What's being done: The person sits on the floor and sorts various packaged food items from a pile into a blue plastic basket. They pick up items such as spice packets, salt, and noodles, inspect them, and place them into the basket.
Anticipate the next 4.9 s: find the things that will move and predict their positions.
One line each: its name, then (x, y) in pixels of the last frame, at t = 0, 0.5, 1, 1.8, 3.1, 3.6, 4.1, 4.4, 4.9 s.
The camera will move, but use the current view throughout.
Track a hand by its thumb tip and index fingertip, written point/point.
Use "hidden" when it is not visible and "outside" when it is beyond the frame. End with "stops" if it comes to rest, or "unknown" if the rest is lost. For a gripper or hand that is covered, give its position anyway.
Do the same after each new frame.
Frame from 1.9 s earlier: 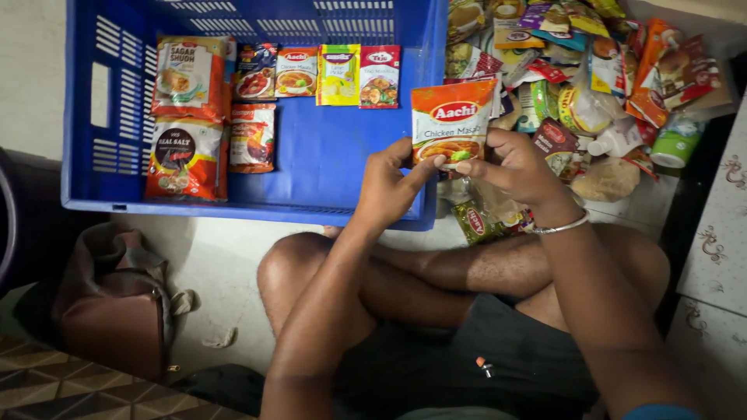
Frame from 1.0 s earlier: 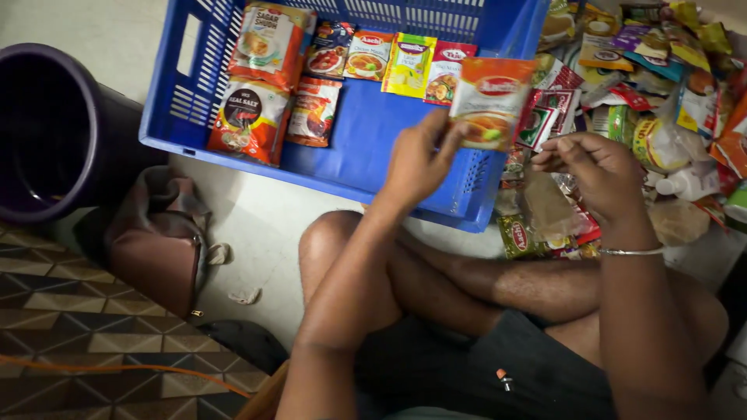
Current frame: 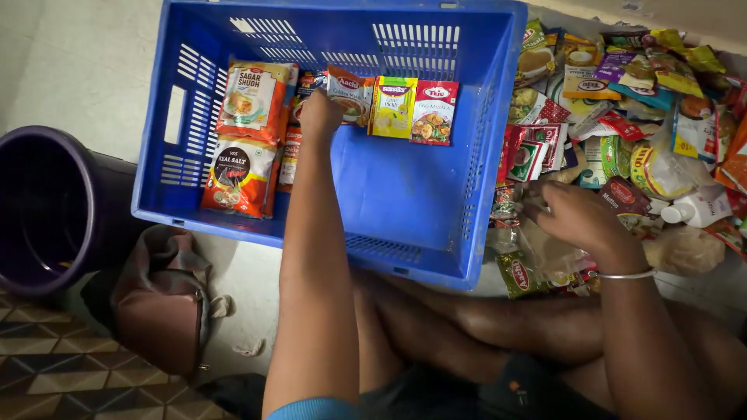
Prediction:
clear pouch of tan powder: (549, 247) (549, 247) (549, 247) (549, 247) (541, 242) (534, 246) (576, 189) (561, 195) (509, 190)
left hand: (336, 104)/(324, 96) (357, 124)/(335, 86) (363, 123)/(351, 83) (452, 188)/(437, 153) (453, 186)/(438, 155) (451, 188)/(438, 155) (457, 189)/(444, 159) (480, 227)/(480, 188) (465, 199)/(469, 189)
right hand: (535, 213)/(550, 202) (534, 214)/(550, 204) (531, 211)/(549, 202) (552, 197)/(552, 185) (527, 209)/(525, 191) (551, 208)/(552, 197) (631, 179)/(641, 178) (620, 181)/(625, 178) (570, 192)/(584, 157)

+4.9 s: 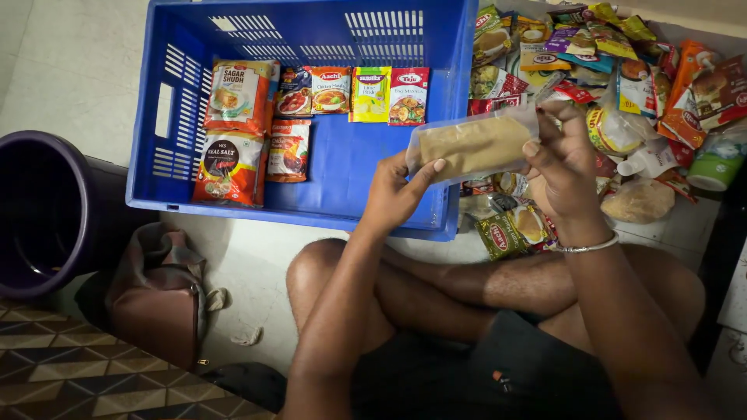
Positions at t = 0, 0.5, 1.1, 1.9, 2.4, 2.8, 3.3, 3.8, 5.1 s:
clear pouch of tan powder: (475, 145) (479, 129) (431, 136) (445, 153) (457, 137) (439, 130) (301, 103) (341, 125) (329, 147)
left hand: (441, 164)/(444, 156) (418, 147)/(406, 143) (426, 163)/(435, 154) (426, 159)/(438, 156) (450, 178)/(451, 158) (437, 165)/(436, 148) (304, 139)/(292, 129) (327, 143)/(321, 137) (347, 194)/(337, 147)
right hand: (531, 145)/(540, 113) (522, 153)/(532, 131) (448, 206)/(451, 192) (468, 195)/(465, 175) (472, 183)/(470, 162) (493, 163)/(486, 148) (485, 173)/(486, 156) (486, 171)/(491, 150) (495, 176)/(507, 162)

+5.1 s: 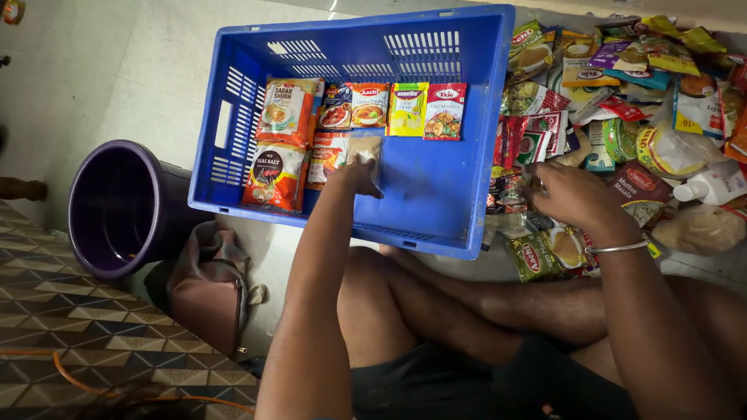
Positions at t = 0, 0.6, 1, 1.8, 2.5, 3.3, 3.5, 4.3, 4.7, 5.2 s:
yellow and white Teju masala packet: hidden hidden hidden hidden (565, 209) (558, 216) (559, 217) (565, 226) (577, 156) (503, 183)
left hand: (379, 202)/(372, 157) (382, 200)/(374, 153) (386, 176)/(373, 144) (430, 146)/(425, 142) (426, 144)/(417, 126) (427, 150)/(419, 135) (426, 152)/(418, 137) (428, 153)/(419, 139) (443, 159)/(435, 140) (477, 191)/(485, 160)
right hand: (526, 192)/(540, 178) (529, 195)/(541, 181) (523, 193)/(529, 176) (558, 176)/(565, 169) (569, 184)/(579, 173) (568, 195)/(575, 187) (562, 197)/(573, 187) (576, 200)/(582, 196) (613, 147)/(611, 144) (552, 163)/(541, 163)

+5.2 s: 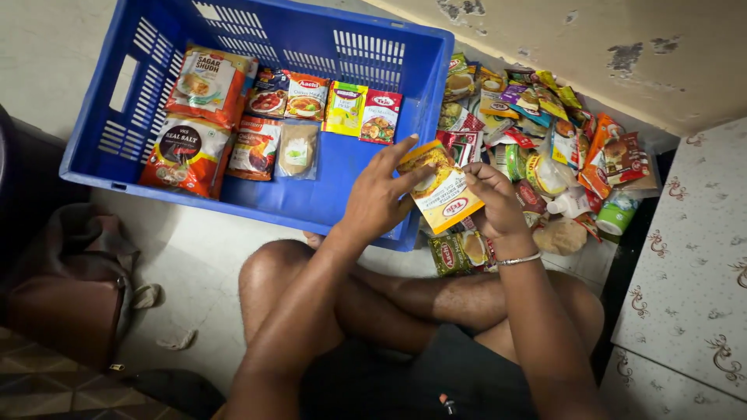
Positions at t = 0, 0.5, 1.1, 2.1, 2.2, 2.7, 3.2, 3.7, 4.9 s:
yellow and white Teju masala packet: (440, 187) (428, 170) (416, 166) (407, 182) (405, 179) (403, 163) (401, 171) (401, 172) (374, 138)
left hand: (417, 192)/(428, 164) (418, 179)/(415, 165) (425, 188)/(378, 125) (397, 167)/(394, 155) (396, 164)/(392, 157) (386, 156)/(378, 147) (387, 163)/(389, 152) (385, 163)/(388, 154) (367, 150)/(372, 145)
right hand: (475, 174)/(465, 173) (438, 197)/(435, 184) (429, 197)/(427, 189) (429, 200)/(426, 195) (430, 198)/(426, 194) (432, 191)/(435, 178) (417, 200)/(428, 181) (417, 203)/(426, 197) (416, 203)/(421, 190)

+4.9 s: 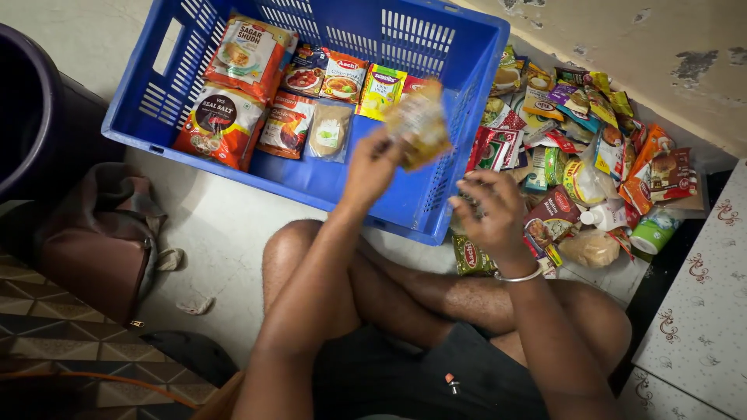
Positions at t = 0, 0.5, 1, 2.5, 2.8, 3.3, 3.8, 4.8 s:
yellow and white Teju masala packet: (418, 126) (369, 124) (362, 124) (373, 142) (381, 142) stops
left hand: (408, 138)/(412, 133) (359, 127)/(352, 124) (355, 141)/(355, 133) (388, 166)/(384, 149) (414, 150)/(400, 146) (408, 156)/(401, 125) (400, 143)/(398, 131) (387, 125)/(387, 122)
right hand: (454, 197)/(460, 185) (480, 204)/(483, 193) (484, 204)/(492, 193) (489, 193)/(495, 179) (499, 191)/(505, 186) (486, 200)/(487, 199) (530, 163)/(532, 158) (492, 236)/(489, 228)

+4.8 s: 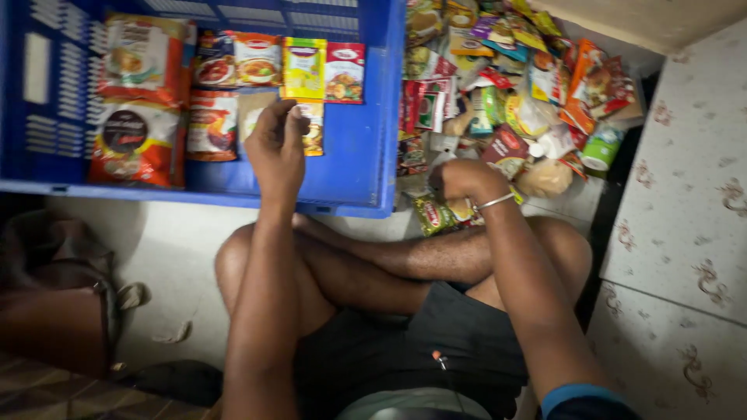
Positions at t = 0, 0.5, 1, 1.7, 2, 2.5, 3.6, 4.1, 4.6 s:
green Aachi garam masala packet: (444, 211) (436, 202) (456, 123) (418, 154) (414, 158) (393, 134) (323, 149) (348, 138) (348, 135)
left hand: (294, 109)/(296, 104) (272, 110)/(278, 106) (364, 145)/(361, 132) (402, 179)/(399, 165) (398, 169)/(399, 168) (377, 148)/(383, 143) (309, 148)/(304, 140) (313, 141)/(309, 126) (344, 195)/(356, 156)
right hand: (447, 194)/(443, 186) (449, 196)/(449, 187) (479, 118)/(472, 99) (441, 138)/(439, 119) (446, 132)/(446, 129) (414, 157)/(404, 144) (435, 155)/(437, 137) (439, 150)/(444, 128) (440, 148)/(446, 129)

